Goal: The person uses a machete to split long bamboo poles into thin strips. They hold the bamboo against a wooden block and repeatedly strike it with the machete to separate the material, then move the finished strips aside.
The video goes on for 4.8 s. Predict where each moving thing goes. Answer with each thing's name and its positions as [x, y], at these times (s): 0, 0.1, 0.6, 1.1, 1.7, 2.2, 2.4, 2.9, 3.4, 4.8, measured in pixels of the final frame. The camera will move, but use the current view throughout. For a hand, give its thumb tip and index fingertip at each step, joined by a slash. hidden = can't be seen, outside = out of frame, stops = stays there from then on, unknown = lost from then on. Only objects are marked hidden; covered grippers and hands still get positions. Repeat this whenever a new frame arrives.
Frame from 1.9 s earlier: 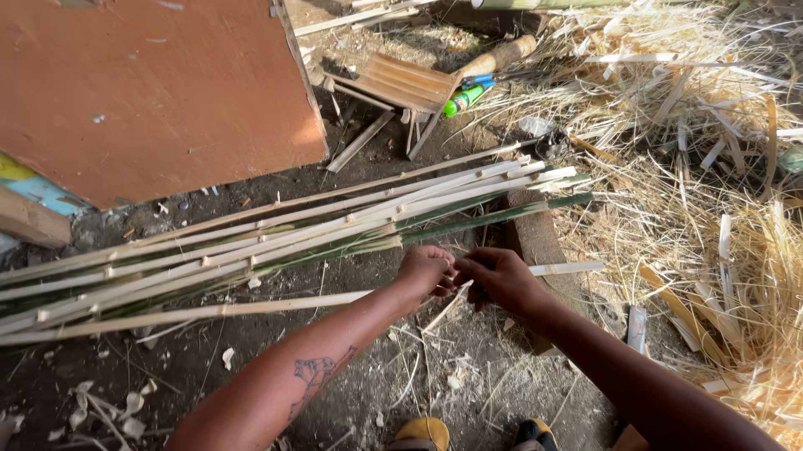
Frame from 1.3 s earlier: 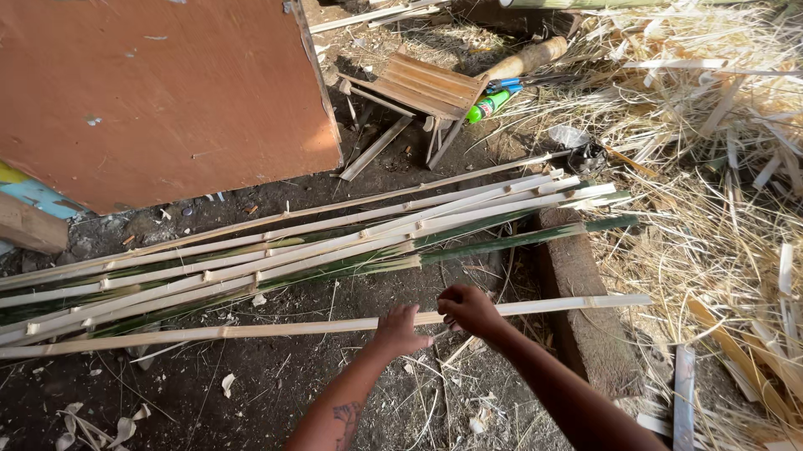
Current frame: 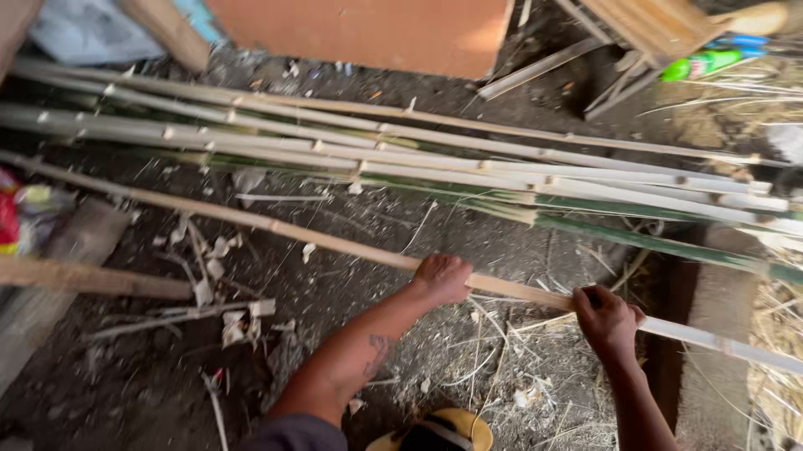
pale bamboo strip: [370, 253] [369, 246] [307, 252] [296, 251] [299, 228] [320, 225] stops
long pale bamboo strip: hidden hidden hidden hidden hidden [432, 180] [449, 184] [595, 260] [687, 418] [642, 344]
left hand: [471, 290]/[466, 273] [453, 284]/[452, 277] [340, 275]/[341, 250] [419, 272]/[422, 269] [444, 253]/[445, 238] [460, 210]/[468, 184] [461, 192]/[468, 181] [586, 264]/[591, 261] [588, 367]/[604, 311] [591, 341]/[602, 313]
right hand: [578, 293]/[580, 301] [566, 289]/[565, 296] [472, 296]/[480, 290] [470, 287]/[476, 274] [498, 262]/[509, 250] [516, 249]/[521, 242] [518, 253]/[521, 248] [539, 301]/[545, 289] outside outside

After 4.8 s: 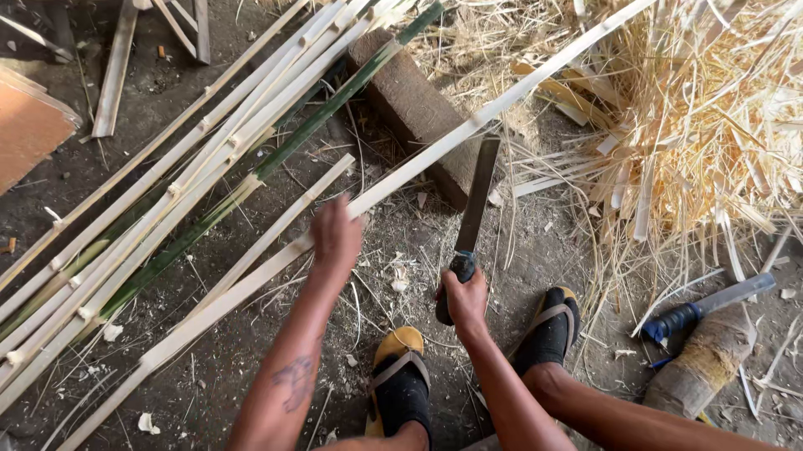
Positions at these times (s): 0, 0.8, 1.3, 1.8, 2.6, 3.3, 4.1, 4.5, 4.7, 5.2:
long pale bamboo strip: [383, 188] [380, 179] [443, 152] [487, 108] [528, 114] [490, 113] [473, 116] [463, 117] stops
machete with dark handle: [469, 232] [488, 245] [439, 213] [427, 199] [452, 225] [382, 230] [397, 208] [384, 211] [286, 305] [409, 173]
left hand: [362, 223]/[345, 200] [342, 230]/[315, 204] [355, 226]/[343, 227] [333, 245]/[324, 248] [340, 224]/[340, 208] [455, 148]/[450, 124] [445, 141]/[445, 123] [443, 137]/[444, 117] [452, 136]/[449, 117] [452, 123]/[462, 129]
right hand: [445, 276]/[454, 274] [457, 277]/[466, 277] [440, 252]/[450, 246] [431, 245]/[439, 243] [454, 261]/[459, 253] [418, 270]/[416, 262] [437, 232]/[427, 237] [396, 257]/[398, 252] [340, 326]/[339, 314] [426, 232]/[427, 228]

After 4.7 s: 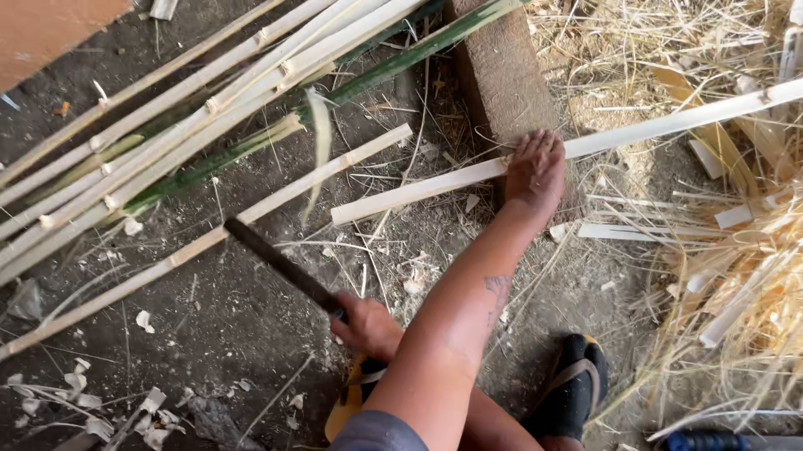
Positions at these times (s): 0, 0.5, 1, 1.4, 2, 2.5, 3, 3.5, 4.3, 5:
machete with dark handle: [295, 276] [480, 187] [486, 186] [438, 203] [343, 254] [460, 196] [419, 200] [318, 253] [393, 212] [429, 212]
left hand: [550, 163]/[558, 138] [558, 147]/[567, 158] [558, 157]/[569, 145] [566, 150]/[578, 150] [575, 149]/[575, 159] [567, 140]/[569, 148] [565, 147]/[570, 148] [575, 148]/[573, 151] [567, 147]/[573, 154] [564, 146]/[558, 148]
right hand: [338, 317]/[343, 303] [468, 261]/[471, 255] [441, 253]/[448, 249] [395, 267]/[401, 265] [369, 304]/[375, 290] [467, 264]/[470, 258] [405, 265]/[410, 260] [357, 300]/[361, 286] [416, 263]/[423, 261] [455, 274]/[457, 268]

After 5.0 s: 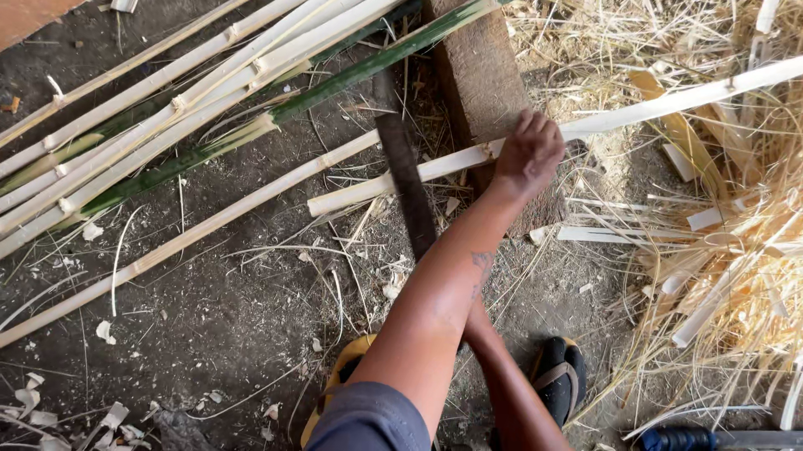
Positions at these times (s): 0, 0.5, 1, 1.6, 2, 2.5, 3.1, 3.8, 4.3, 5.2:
long pale bamboo strip: [565, 132] [560, 126] [563, 126] [555, 117] [562, 125] [554, 118] [553, 108] [576, 124] [618, 166] [628, 180]
machete with dark handle: [415, 210] [454, 188] [428, 197] [364, 211] [349, 232] [456, 164] [415, 178] [386, 198] [500, 254] [511, 249]
left hand: [547, 142]/[541, 143] [535, 141]/[540, 123] [540, 141]/[546, 119] [538, 137]/[548, 118] [536, 155]/[536, 134] [513, 113]/[532, 107] [516, 110]/[537, 104] [544, 161]/[544, 157] [409, 145]/[415, 134] [397, 247]/[387, 247]
right hand: [442, 270]/[445, 265] [467, 254]/[482, 232] [430, 272]/[441, 255] [369, 276]/[374, 269] [369, 293]/[378, 282] [459, 248]/[461, 245] [423, 258]/[428, 247] [388, 269]/[398, 266] [477, 306]/[497, 301] [524, 323]/[540, 305]

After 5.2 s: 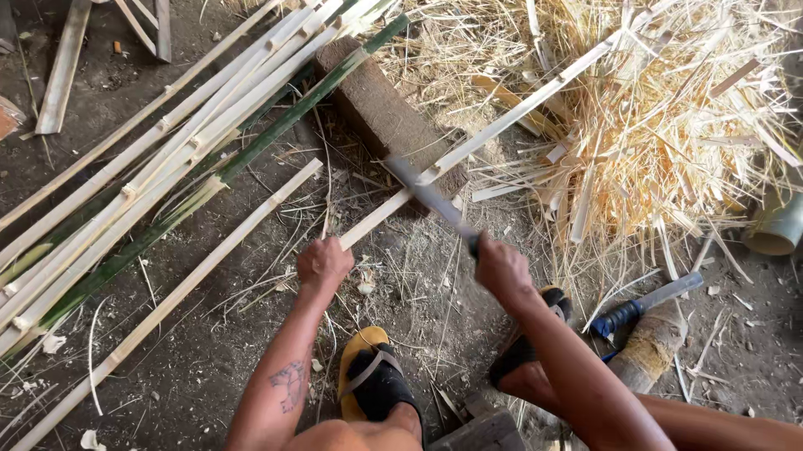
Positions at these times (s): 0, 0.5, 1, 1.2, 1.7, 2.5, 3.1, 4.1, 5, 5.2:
long pale bamboo strip: [496, 128] [494, 145] [502, 137] [490, 144] [471, 151] [422, 184] [405, 205] [390, 216] stops
machete with dark handle: [442, 207] [436, 215] [451, 201] [444, 199] [485, 181] [391, 246] [462, 184] [471, 175] [384, 246] [476, 173]
left hand: [350, 250]/[341, 256] [355, 262]/[348, 266] [369, 265]/[359, 274] [363, 270]/[356, 277] [325, 282]/[320, 288] [332, 263]/[324, 270] [297, 291]/[287, 291] [274, 314]/[266, 319] [344, 259]/[347, 257] [298, 292]/[294, 297]
right hand: [475, 257]/[480, 240] [472, 262]/[470, 249] [473, 252]/[478, 250] [476, 245]/[487, 247] [518, 232]/[522, 213] [461, 250]/[459, 245] [496, 225]/[498, 207] [512, 218]/[515, 208] [453, 254]/[449, 246] [495, 214]/[500, 214]

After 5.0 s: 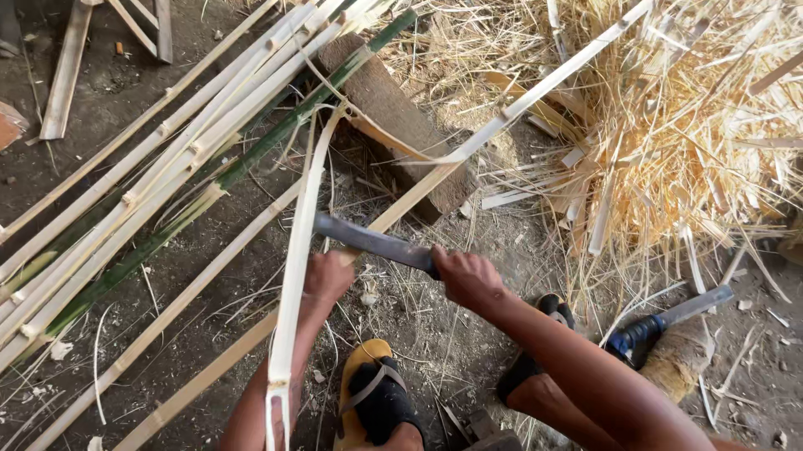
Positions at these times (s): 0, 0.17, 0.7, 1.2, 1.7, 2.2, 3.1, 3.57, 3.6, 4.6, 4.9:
long pale bamboo strip: [389, 218] [392, 219] [382, 216] [369, 219] [375, 217] [360, 223] [382, 224] [384, 235] [385, 234] [363, 238] [364, 232]
machete with dark handle: [389, 248] [488, 176] [469, 174] [490, 162] [478, 164] [447, 185] [478, 171] [385, 263] [388, 256] [411, 224] [478, 174]
left hand: [347, 258]/[351, 256] [300, 291]/[295, 296] [298, 304]/[289, 307] [270, 300]/[261, 306] [273, 293]/[264, 296] [301, 276]/[296, 287] [275, 309]/[268, 314] [324, 286]/[317, 294] [317, 292]/[310, 301] [320, 268]/[318, 274] [324, 278]/[309, 267]
right hand: [460, 259]/[456, 251] [506, 220]/[511, 219] [506, 226]/[510, 220] [520, 224]/[527, 207] [505, 222]/[511, 214] [492, 231]/[493, 225] [503, 220]/[509, 213] [461, 256]/[460, 248] [462, 252]/[460, 244] [474, 252]/[468, 246] [491, 233]/[496, 230]

